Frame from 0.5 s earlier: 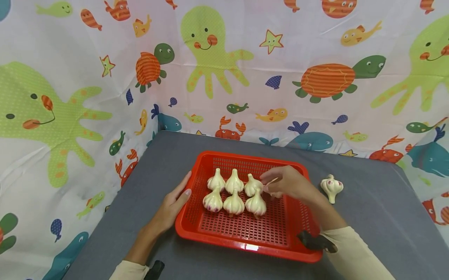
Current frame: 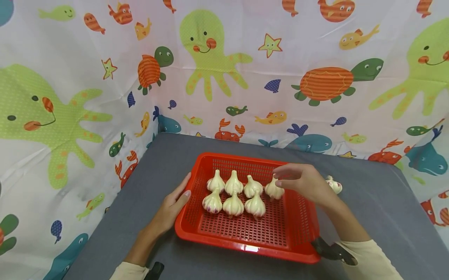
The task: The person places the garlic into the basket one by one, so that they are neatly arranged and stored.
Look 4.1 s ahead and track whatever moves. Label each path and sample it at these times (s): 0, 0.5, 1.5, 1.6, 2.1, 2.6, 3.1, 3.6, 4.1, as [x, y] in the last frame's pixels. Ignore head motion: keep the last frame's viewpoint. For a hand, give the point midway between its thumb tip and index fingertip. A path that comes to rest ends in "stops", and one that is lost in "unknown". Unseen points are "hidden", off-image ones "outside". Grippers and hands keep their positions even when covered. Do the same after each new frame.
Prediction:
right hand: [275, 177] [297, 174] [323, 186] [325, 187] [332, 193] [332, 194] [332, 195] [337, 193] [340, 189]

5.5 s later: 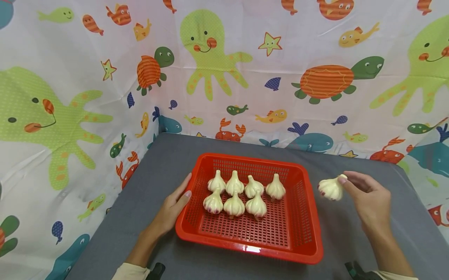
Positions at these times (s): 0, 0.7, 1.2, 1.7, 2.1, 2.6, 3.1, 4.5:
white garlic bulb with purple marks: [332, 188] [326, 180] [315, 172] [299, 170] [288, 172] [280, 181] [277, 191] [278, 206]
right hand: [342, 174] [333, 163] [321, 153] [305, 152] [294, 155] [285, 165] [278, 174] [279, 191]

